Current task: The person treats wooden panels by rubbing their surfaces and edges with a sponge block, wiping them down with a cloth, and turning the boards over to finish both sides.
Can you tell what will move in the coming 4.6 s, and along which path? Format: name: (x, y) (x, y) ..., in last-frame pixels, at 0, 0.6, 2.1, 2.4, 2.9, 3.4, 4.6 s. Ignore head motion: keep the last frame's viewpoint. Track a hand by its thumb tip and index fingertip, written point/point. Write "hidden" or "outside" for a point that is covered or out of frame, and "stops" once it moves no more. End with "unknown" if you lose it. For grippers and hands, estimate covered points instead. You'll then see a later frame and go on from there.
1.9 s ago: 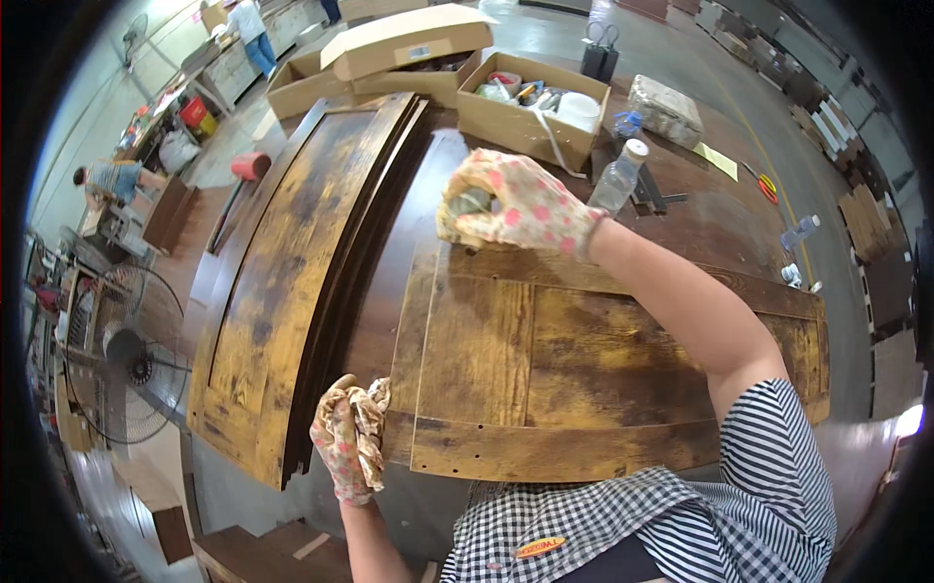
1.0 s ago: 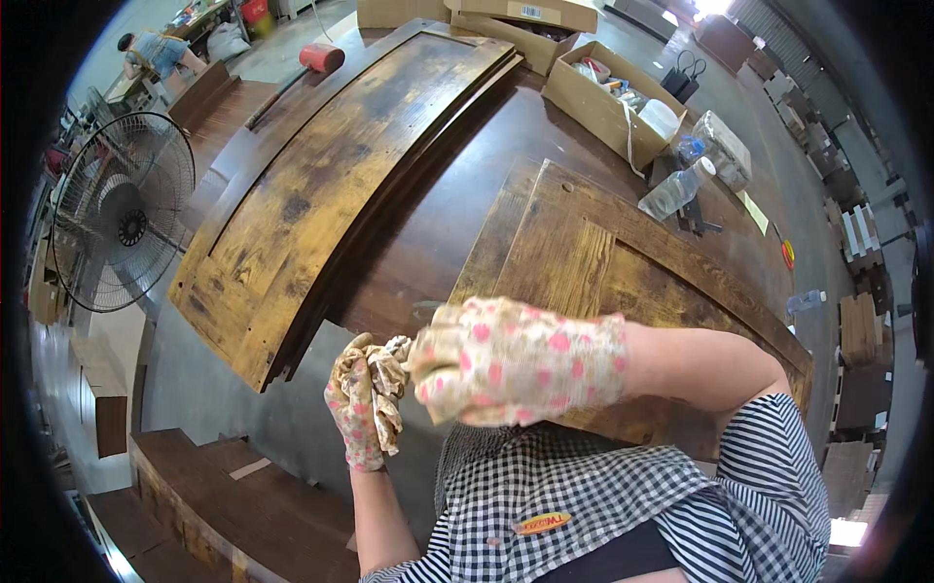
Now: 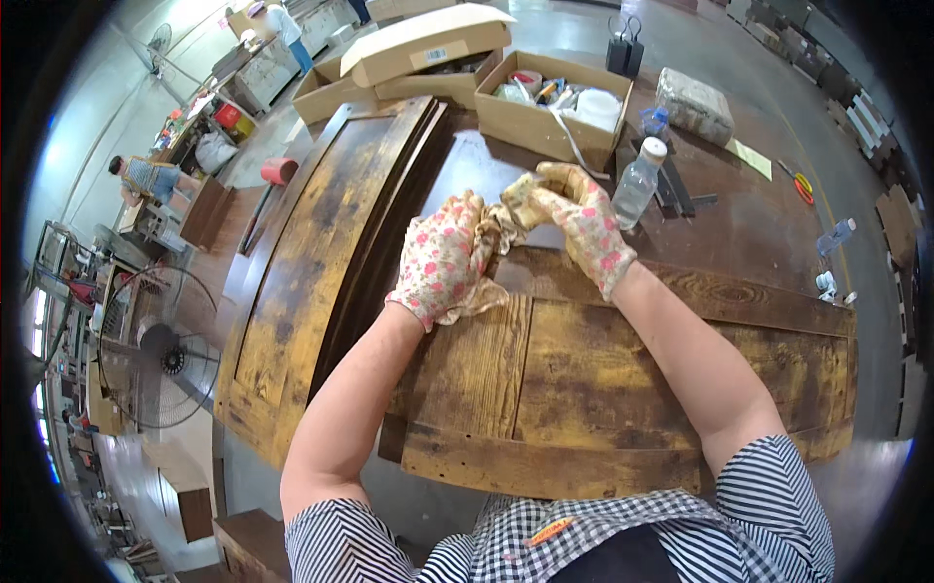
yellowish sponge block: (524, 201) (446, 314) (534, 448) (754, 442) (833, 420) (842, 323) (607, 445)
stained white cloth: (487, 255) (343, 448) (490, 510) (539, 517) (639, 523) (668, 523) (494, 464)
left hand: (478, 242)/(473, 202) (355, 477)/(308, 457) (474, 505)/(475, 479) (531, 504)/(561, 475) (649, 495)/(671, 468) (667, 508)/(691, 475) (483, 420)/(507, 381)
right hand: (533, 193)/(536, 172) (461, 331)/(453, 310) (544, 465)/(543, 446) (727, 455)/(735, 428) (827, 425)/(832, 411) (840, 322)/(851, 313) (609, 454)/(631, 415)

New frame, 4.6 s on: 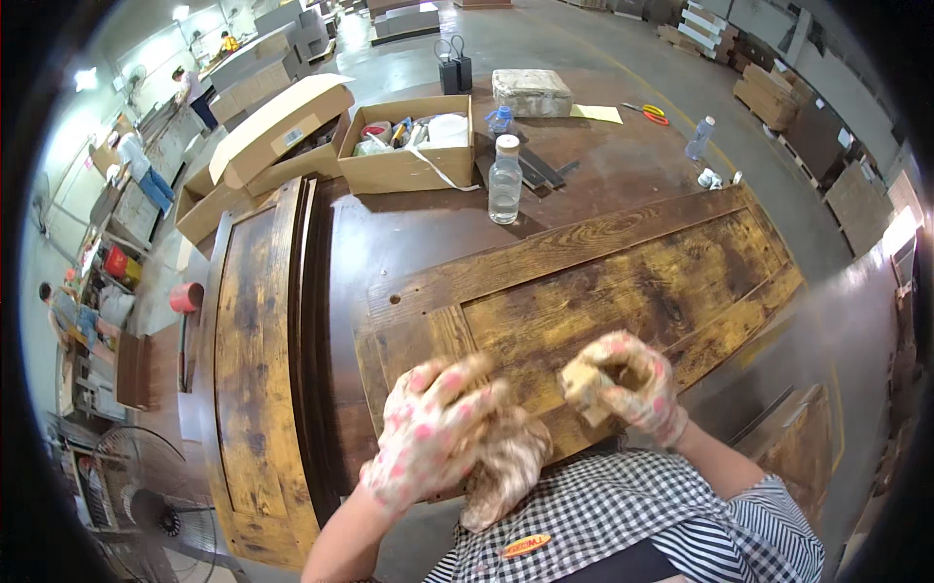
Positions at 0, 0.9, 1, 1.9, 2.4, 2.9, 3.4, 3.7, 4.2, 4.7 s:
yellowish sponge block: (587, 388) (599, 382) (601, 380) (792, 256) (793, 253) (794, 254) (790, 250) stops
stained white cloth: (504, 459) (565, 433) (562, 432) (684, 366) (765, 290) (674, 358) (481, 289) (669, 226) (706, 222) (388, 305)
left hand: (472, 428)/(474, 384) (530, 445)/(545, 386) (531, 444)/(547, 383) (658, 368)/(688, 319) (772, 287)/(773, 262) (644, 359)/(655, 301) (477, 248)/(438, 226) (675, 218)/(670, 189) (709, 220)/(708, 188) (360, 286)/(350, 267)
right hand: (593, 393)/(591, 354) (608, 389)/(611, 343) (609, 386)/(613, 338) (802, 257)/(805, 251) (803, 257)/(803, 251) (806, 257)/(808, 249) (801, 251)/(803, 244) (799, 252)/(801, 246) (798, 257)/(800, 247) (793, 251)/(796, 240)

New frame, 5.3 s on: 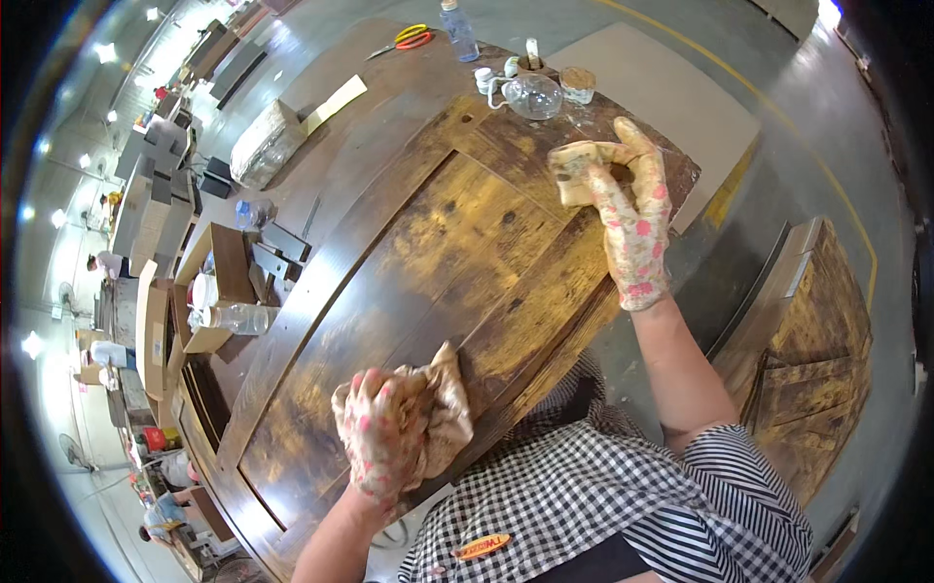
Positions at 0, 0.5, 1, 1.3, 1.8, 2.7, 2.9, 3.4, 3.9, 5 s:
yellowish sponge block: (578, 172) (567, 181) (580, 184) (599, 168) (637, 137) (484, 218) (468, 214) (451, 315) (498, 481) outside
stained white cloth: (426, 415) (491, 337) (361, 483) (449, 402) (295, 550) (321, 544) (329, 540) outside (396, 567) outside
rustic brown wooden panel: (409, 313) (409, 313) (409, 313) (409, 313) (378, 380) (366, 359) (354, 363) (355, 421) (358, 424) outside
left hand: (418, 412)/(413, 377) (480, 326)/(467, 299) (356, 467)/(337, 450) (440, 417)/(421, 393) (287, 546)/(272, 542) (361, 527)/(321, 500) (360, 523)/(320, 495) (345, 574)/(328, 566) (345, 560)/(350, 541) outside
right hand: (589, 169)/(613, 124) (576, 183)/(603, 130) (595, 178)/(611, 128) (614, 162)/(618, 117) (653, 119)/(642, 92) (508, 203)/(483, 175) (469, 208)/(451, 177) (456, 280)/(422, 318) (493, 482)/(460, 452) outside

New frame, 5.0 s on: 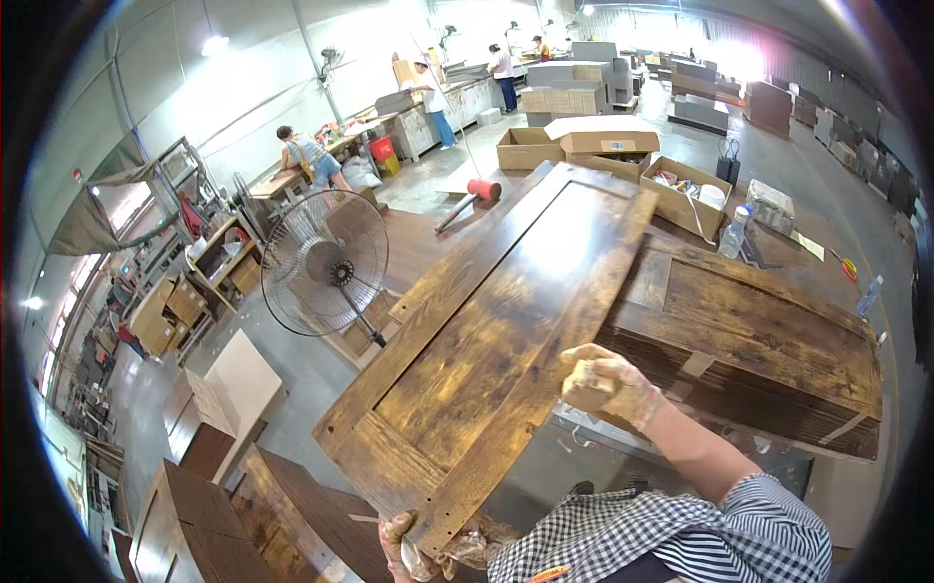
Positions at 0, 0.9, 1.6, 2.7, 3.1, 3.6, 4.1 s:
yellowish sponge block: (587, 391) (679, 407) (743, 335) (594, 316) (616, 263) (682, 231) (692, 251)
stained white cloth: (460, 551) (442, 423) (412, 389) (516, 299) (539, 307) (589, 276) (633, 270)
rustic brown wooden panel: (504, 321) (495, 260) (499, 243) stops
left hand: (405, 512)/(414, 499) (426, 366)/(446, 368) (389, 336)/(380, 325) (498, 293)/(500, 295) (521, 307)/(521, 307) (592, 303)/(593, 280) (634, 243)/(631, 235)
right hand: (591, 361)/(565, 353) (701, 389)/(665, 374) (772, 324)/(742, 309) (592, 328)/(586, 314) (615, 272)/(610, 262) (682, 225)/(689, 213) (695, 242)/(712, 232)

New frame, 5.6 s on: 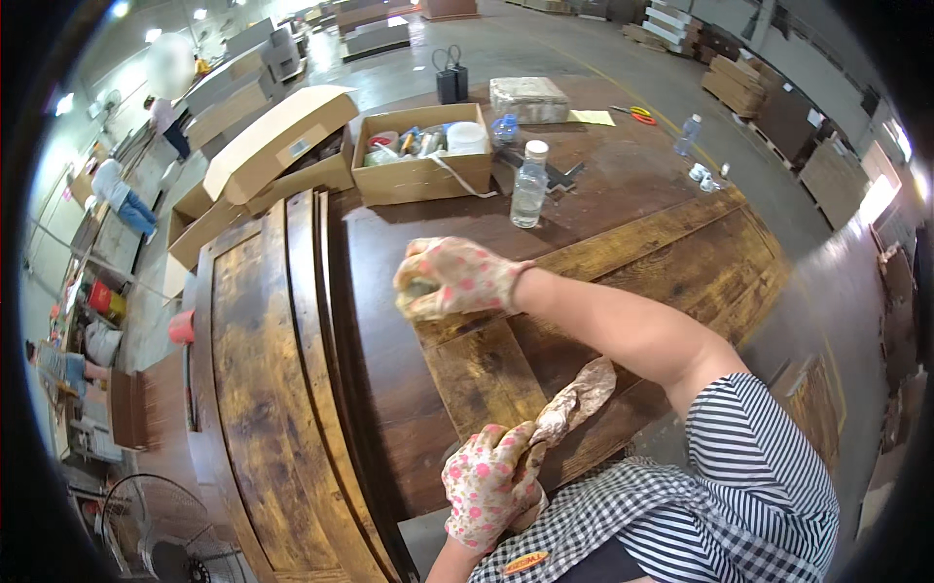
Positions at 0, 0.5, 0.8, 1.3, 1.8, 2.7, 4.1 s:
yellowish sponge block: (416, 291) (397, 295) (570, 236) (602, 220) (727, 172) (800, 279) (753, 202)
stained white cloth: (562, 420) (562, 419) (567, 411) (512, 426) (423, 391) (632, 239) (482, 261)
left hand: (533, 455)/(527, 427) (531, 449)/(523, 433) (531, 450)/(522, 436) (476, 427)/(478, 441) (408, 407)/(393, 407) (631, 181)/(610, 186) (487, 269)/(473, 252)
right hand: (412, 308)/(410, 292) (399, 314)/(395, 299) (564, 243)/(560, 232) (601, 232)/(592, 218) (721, 175)/(720, 166) (801, 291)/(801, 271) (751, 202)/(749, 191)

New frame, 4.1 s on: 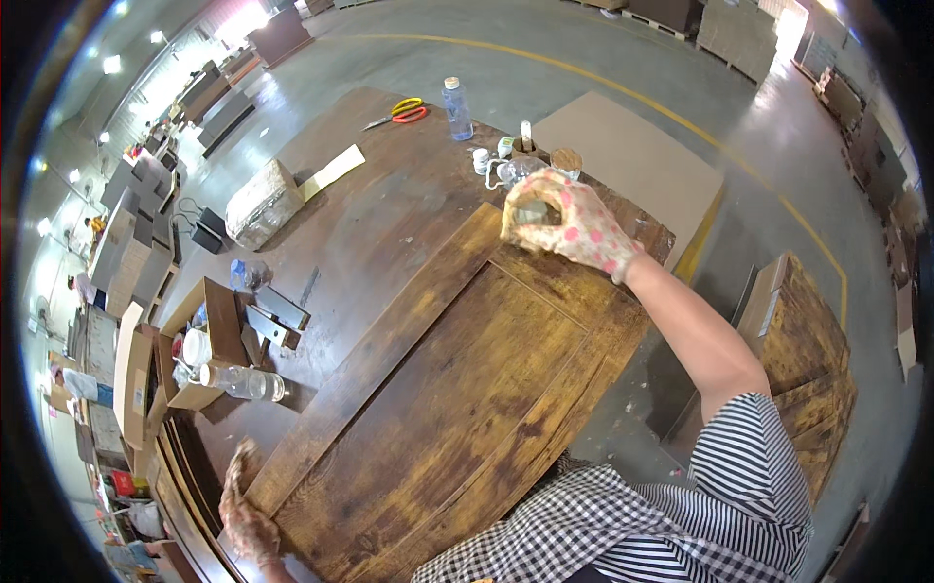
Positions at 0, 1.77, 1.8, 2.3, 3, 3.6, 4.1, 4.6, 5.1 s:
yellowish sponge block: (527, 222) (242, 546) (245, 549) outside outside (577, 324) (483, 260) (637, 272) (569, 430)
stained white cloth: (239, 481) outside outside outside outside outside (430, 565) (440, 513) (556, 278)
left hand: (240, 491)/(233, 474) outside outside outside outside outside (389, 527)/(399, 533) (384, 470)/(393, 476) (568, 305)/(593, 265)
right hand: (517, 231)/(517, 201) (250, 553)/(232, 545) (254, 554)/(235, 546) outside outside (572, 340)/(571, 323) (490, 281)/(482, 266) (635, 280)/(635, 267) (571, 450)/(548, 433)

